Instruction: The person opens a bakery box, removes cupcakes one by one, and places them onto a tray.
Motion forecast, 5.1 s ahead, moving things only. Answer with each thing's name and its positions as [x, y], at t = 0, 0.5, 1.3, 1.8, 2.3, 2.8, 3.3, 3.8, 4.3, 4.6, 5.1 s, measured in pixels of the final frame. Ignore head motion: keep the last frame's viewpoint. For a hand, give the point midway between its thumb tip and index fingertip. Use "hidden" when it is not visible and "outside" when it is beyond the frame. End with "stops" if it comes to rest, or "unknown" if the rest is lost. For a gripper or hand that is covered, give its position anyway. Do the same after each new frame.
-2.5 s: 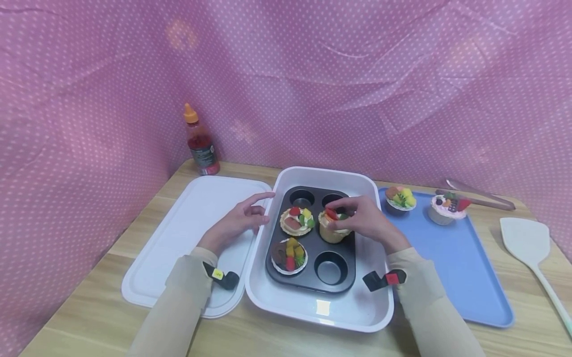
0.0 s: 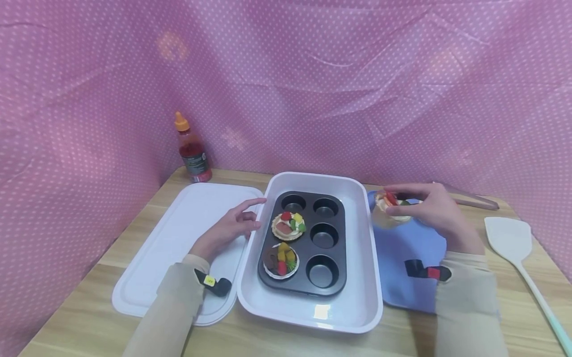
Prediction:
cream cupcake with red and dark green fruit: [391, 209] [410, 214] [400, 227] [396, 231] [395, 233] [395, 234] [395, 235] [394, 235] stops
right hand: [381, 201] [402, 205] [390, 218] [385, 221] [382, 224] [381, 225] [381, 226] [382, 223] [385, 216] [385, 211] [382, 208]

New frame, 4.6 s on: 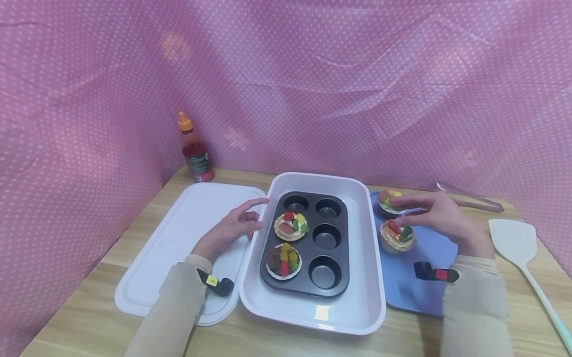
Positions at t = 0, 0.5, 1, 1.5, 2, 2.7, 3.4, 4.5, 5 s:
right hand: [389, 212] [385, 209] [377, 207] [355, 209] [326, 205] [303, 203] [295, 210] [286, 217] [282, 219]

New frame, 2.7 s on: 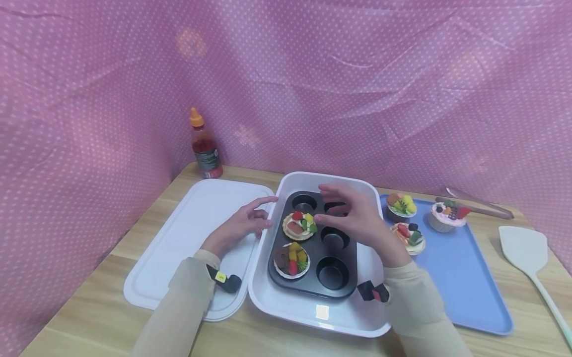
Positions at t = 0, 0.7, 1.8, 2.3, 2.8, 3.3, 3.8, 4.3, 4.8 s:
right hand: [314, 202] [305, 209] [296, 216] [291, 218] stops

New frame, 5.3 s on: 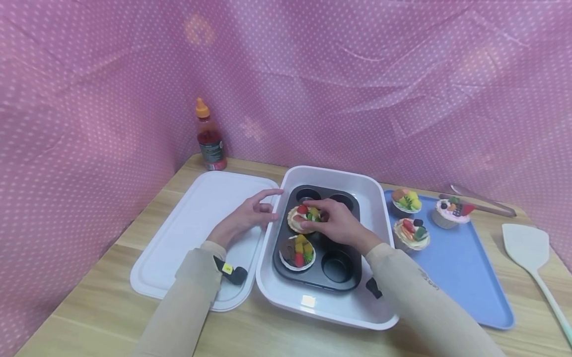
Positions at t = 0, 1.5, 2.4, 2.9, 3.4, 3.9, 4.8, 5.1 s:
cream cupcake with red, yellow and pink toppings: [305, 219] [305, 220] [329, 207] [334, 204] [342, 197] [378, 186] [470, 201] [496, 212]
right hand: [298, 214] [298, 217] [325, 202] [331, 198] [340, 191] [379, 180] [479, 196] [507, 208]

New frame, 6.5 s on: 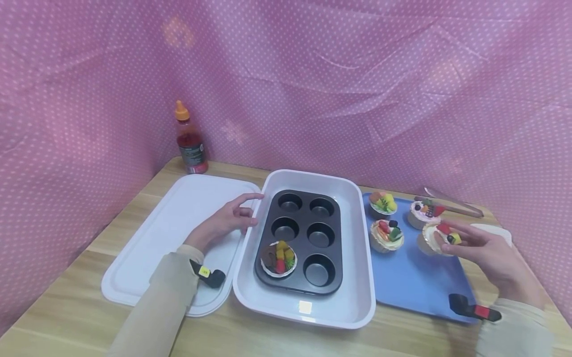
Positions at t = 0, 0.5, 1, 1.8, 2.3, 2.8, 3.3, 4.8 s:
cream cupcake with red, yellow and pink toppings: [438, 239] [431, 245] stops
right hand: [438, 231] [430, 238] [427, 240] [430, 236] [445, 223] [421, 204] [383, 194] [295, 229]

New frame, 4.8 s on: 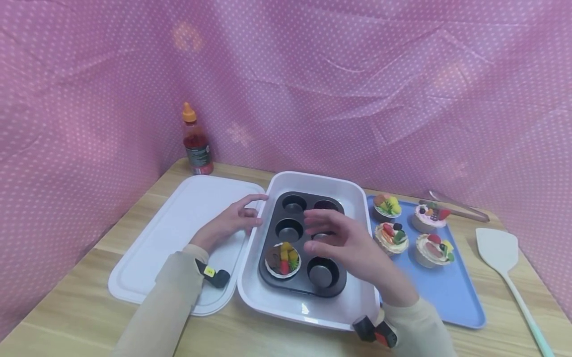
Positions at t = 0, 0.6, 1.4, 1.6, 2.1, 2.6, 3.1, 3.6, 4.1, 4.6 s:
right hand: [300, 230] [275, 254] [276, 253] [276, 255] [276, 258] [274, 260] [275, 259] [277, 255] [274, 250] [275, 251]

